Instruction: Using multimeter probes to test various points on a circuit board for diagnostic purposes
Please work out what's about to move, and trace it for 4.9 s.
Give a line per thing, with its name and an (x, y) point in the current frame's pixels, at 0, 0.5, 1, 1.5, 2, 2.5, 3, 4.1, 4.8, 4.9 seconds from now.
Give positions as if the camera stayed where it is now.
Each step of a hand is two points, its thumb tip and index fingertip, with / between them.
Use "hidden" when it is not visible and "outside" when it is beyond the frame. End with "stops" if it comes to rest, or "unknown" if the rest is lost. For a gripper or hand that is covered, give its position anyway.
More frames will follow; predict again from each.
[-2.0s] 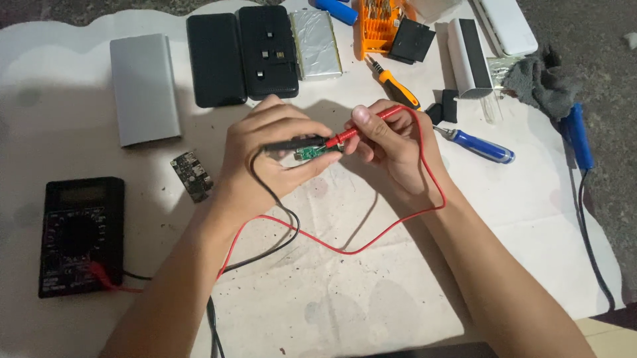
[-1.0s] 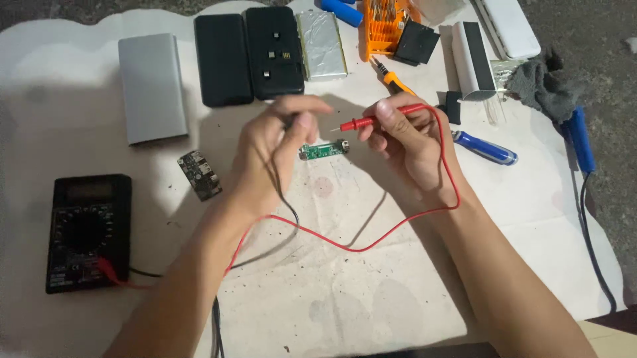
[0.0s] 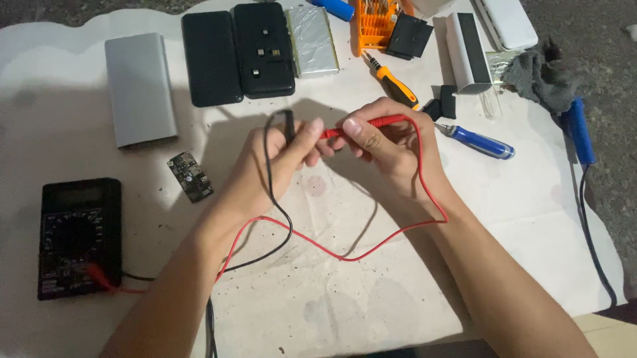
red multimeter probe: (363, 125) (364, 115) (368, 117) (366, 116) (366, 114) (370, 120) (369, 122) (381, 115) (374, 121) (371, 123)
black multimeter probe: (290, 129) (294, 138) (276, 115) (290, 125) (291, 128) (293, 127) (293, 128) (281, 125) (264, 121) (263, 118)
left hand: (317, 118)/(323, 153) (317, 122)/(321, 142) (292, 105)/(315, 104) (312, 125)/(310, 135) (313, 123)/(313, 132) (310, 127)/(311, 132) (310, 128)/(311, 135) (302, 125)/(300, 141) (284, 118)/(281, 137) (282, 117)/(280, 136)
right hand: (342, 122)/(342, 128) (360, 92)/(349, 119) (358, 95)/(367, 132) (355, 97)/(353, 119) (350, 104)/(353, 118) (347, 128)/(349, 124) (352, 130)/(353, 123) (361, 110)/(365, 115) (353, 119)/(357, 125) (353, 119)/(355, 128)

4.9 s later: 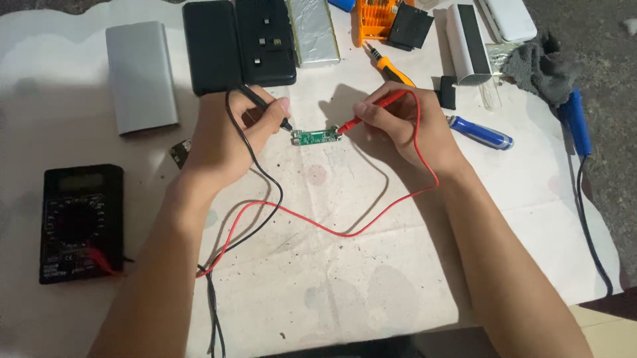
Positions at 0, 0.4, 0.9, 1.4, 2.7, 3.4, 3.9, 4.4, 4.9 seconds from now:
black multimeter probe: (265, 106) (273, 114) (266, 120) (266, 113) (265, 120) stops
left hand: (283, 106)/(281, 125) (291, 115)/(287, 129) (288, 129)/(291, 133) (287, 126)/(281, 109) (284, 131)/(280, 121) (283, 133)/(280, 123) (283, 131)/(279, 122) (287, 134)/(289, 128) (294, 126)/(284, 128)
right hand: (353, 106)/(355, 117) (350, 112)/(353, 120) (348, 120)/(353, 123) (351, 117)/(358, 119) (351, 113)/(354, 115) (350, 117)/(357, 124) (351, 114)/(355, 124) (344, 118)/(353, 127) (346, 114)/(353, 132)

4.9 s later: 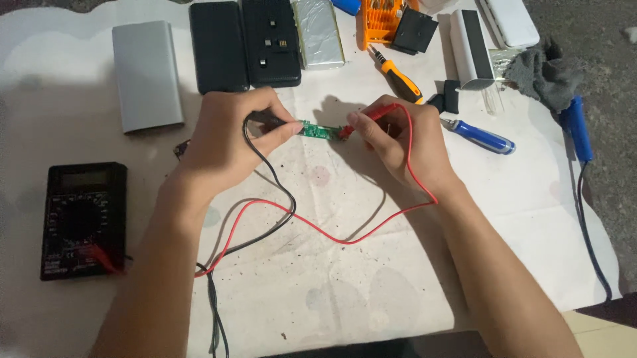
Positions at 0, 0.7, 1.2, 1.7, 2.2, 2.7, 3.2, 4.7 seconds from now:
black multimeter probe: (272, 120) (285, 117) (290, 114) (291, 115) (296, 105) (298, 110) (296, 110) (295, 102)
left hand: (300, 126)/(289, 129) (316, 120)/(289, 129) (315, 115)/(297, 130) (317, 113)/(297, 131) (319, 106)/(296, 128) (322, 111)/(295, 133) (321, 113)/(300, 131) (315, 113)/(313, 112)
right hand: (351, 115)/(358, 134) (351, 116)/(354, 135) (351, 114)/(351, 134) (350, 115)/(349, 133) (348, 115)/(351, 133) (349, 113)/(351, 139) (352, 114)/(354, 136) (340, 126)/(345, 123)

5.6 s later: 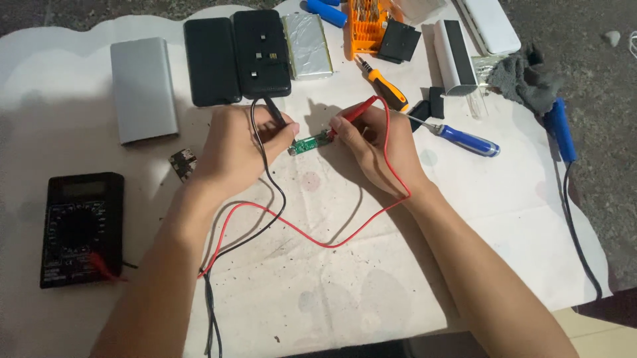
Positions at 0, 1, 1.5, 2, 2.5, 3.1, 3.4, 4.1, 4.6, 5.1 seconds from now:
red multimeter probe: (352, 115) (358, 121) (359, 121) (360, 122) (362, 121) (364, 121) (356, 124) stops
black multimeter probe: (278, 117) (281, 126) (273, 117) (287, 118) (292, 121) (292, 118) (288, 111) (276, 116) stops
small green circuit board: (311, 143) (311, 143) (310, 135) (316, 136) (320, 133) (321, 131) (315, 135) stops
left hand: (295, 130)/(293, 131) (297, 134)/(297, 133) (285, 126)/(286, 123) (305, 122)/(303, 128) (307, 123)/(307, 125) (306, 120)/(303, 123) (302, 116)/(298, 131) (293, 123)/(295, 126) stops
right hand: (336, 119)/(334, 124) (337, 124)/(336, 130) (335, 126)/(334, 133) (334, 127)/(332, 130) (333, 127)/(333, 131) (336, 131)/(331, 131) (332, 134)/(330, 131) (325, 136)/(326, 131) (332, 132)/(329, 129) (331, 134)/(327, 127)

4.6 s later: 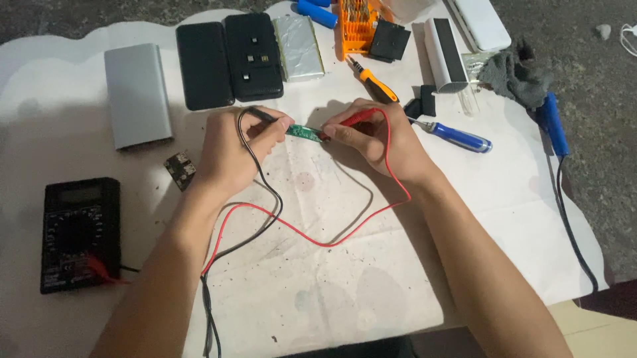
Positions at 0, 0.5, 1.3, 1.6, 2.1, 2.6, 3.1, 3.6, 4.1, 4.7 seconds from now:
red multimeter probe: (349, 121) (348, 123) (351, 124) (351, 123) (348, 111) (349, 103) (351, 100) (344, 111) (339, 118) (347, 113)
black multimeter probe: (268, 118) (266, 118) (264, 116) (265, 115) (281, 125) (291, 116) (276, 107) (287, 120) (289, 118) (290, 123)
small green circuit board: (306, 133) (304, 132) (304, 132) (306, 132) (312, 130) (312, 150) stops
left hand: (284, 123)/(287, 125) (283, 121)/(285, 125) (281, 120)/(284, 121) (284, 120)/(288, 120) (299, 124)/(300, 126) (307, 129)/(290, 146) (291, 101)/(296, 118) (301, 128)/(296, 138) (301, 129)/(297, 133) (307, 127)/(298, 134)
right hand: (323, 130)/(320, 128) (322, 132)/(319, 126) (319, 133)/(317, 130) (321, 132)/(320, 130) (323, 115)/(332, 124) (329, 101)/(330, 118) (338, 91)/(328, 113) (327, 112)/(327, 129) (320, 123)/(324, 139) (332, 114)/(337, 131)

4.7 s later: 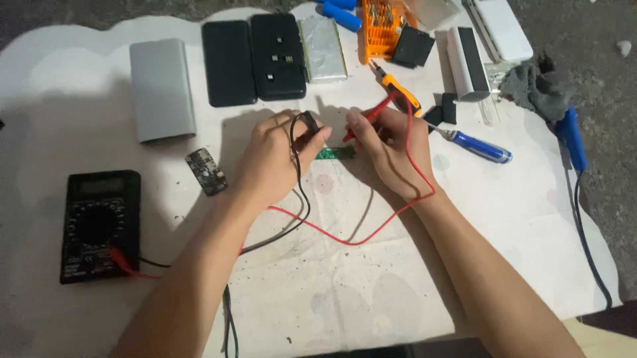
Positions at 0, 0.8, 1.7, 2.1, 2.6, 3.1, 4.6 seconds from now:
black multimeter probe: (313, 125) (315, 116) (306, 117) (306, 116) (309, 122) (306, 125) (299, 122)
left hand: (330, 130)/(319, 137) (332, 130)/(324, 124) (325, 128)/(297, 147) (324, 125)/(302, 144) (326, 131)/(314, 143) (322, 127)/(319, 141) (315, 115)/(309, 128)
right hand: (355, 117)/(358, 135) (351, 109)/(352, 125) (351, 112)/(357, 152) (354, 116)/(352, 140) (356, 115)/(356, 138) (350, 119)/(351, 141) (357, 118)/(355, 132)

